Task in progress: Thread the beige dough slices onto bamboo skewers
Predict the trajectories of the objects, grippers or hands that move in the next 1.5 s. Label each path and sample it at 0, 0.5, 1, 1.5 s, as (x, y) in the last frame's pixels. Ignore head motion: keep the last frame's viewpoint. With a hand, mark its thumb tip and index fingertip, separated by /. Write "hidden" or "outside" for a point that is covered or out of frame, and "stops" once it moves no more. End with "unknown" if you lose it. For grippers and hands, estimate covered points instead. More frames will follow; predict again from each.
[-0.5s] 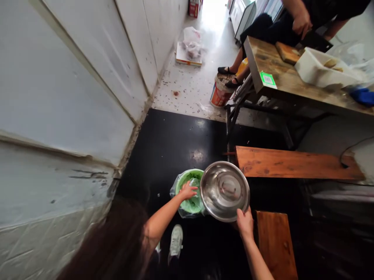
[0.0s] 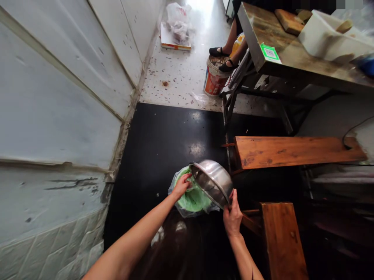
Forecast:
stainless steel bowl: (212, 183) (199, 188) stops
left hand: (191, 184)/(193, 176) (187, 192)/(186, 184) (185, 194)/(184, 185) (185, 194)/(184, 186)
right hand: (228, 203)/(236, 191) (223, 209)/(226, 198) (226, 211)/(227, 201) (226, 212)/(228, 202)

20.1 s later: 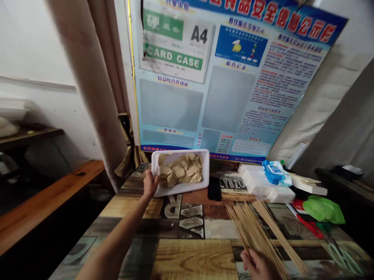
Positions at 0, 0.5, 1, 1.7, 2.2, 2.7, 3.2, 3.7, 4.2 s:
black smartphone: (214, 188) (214, 188) (214, 188) (217, 181) (235, 182) (239, 189) stops
small bunch of bamboo skewers: (240, 231) (223, 205) (201, 199) (204, 192) (224, 190) (227, 203) (230, 223) (221, 231) (241, 227)
handful of beige dough slices: hidden hidden hidden hidden hidden (180, 185) (187, 221) (196, 240) (194, 236)
left hand: (156, 176)/(153, 174) (158, 178)/(152, 171) (150, 188)/(148, 180) (154, 194)/(153, 187) (170, 192)/(171, 182) (169, 188)/(174, 181) (180, 214)/(183, 206) (183, 230)/(186, 222) (175, 228)/(179, 222)
right hand: (242, 251)/(244, 265) (229, 222)/(228, 227) (207, 199)/(205, 196) (212, 190)/(214, 187) (239, 189)/(235, 185) unknown

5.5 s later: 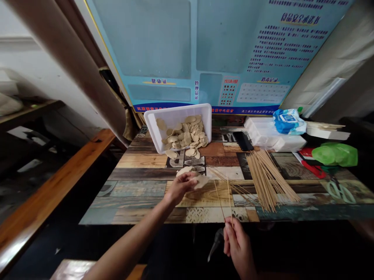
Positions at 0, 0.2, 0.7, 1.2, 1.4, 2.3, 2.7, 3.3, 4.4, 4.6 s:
small bunch of bamboo skewers: (226, 204) (221, 208) (218, 207) (217, 206) (220, 208) (224, 203) (224, 200) (219, 201) (216, 208) (215, 205)
beige dough slice: (200, 181) (205, 185) (206, 182) (205, 182) (208, 185) (216, 197) (216, 200) (211, 201) (208, 206) (208, 203)
beige dough slice: hidden hidden hidden hidden hidden hidden hidden (184, 172) (201, 181) (201, 181)
left hand: (197, 180)/(194, 175) (203, 181)/(200, 182) (203, 179)/(200, 179) (204, 181)/(202, 177) (206, 184)/(205, 179) (215, 198)/(209, 182) (184, 172)/(185, 170) (185, 168)/(181, 170) (200, 184)/(202, 179) (201, 182)/(202, 177)
right hand: (226, 224)/(222, 224) (226, 231)/(220, 232) (223, 229)/(218, 232) (223, 230)/(217, 230) (223, 232)/(217, 231) (223, 223)/(217, 223) (225, 221)/(219, 220) (220, 222)/(214, 221) (219, 227)/(213, 225) (218, 225)/(213, 223)

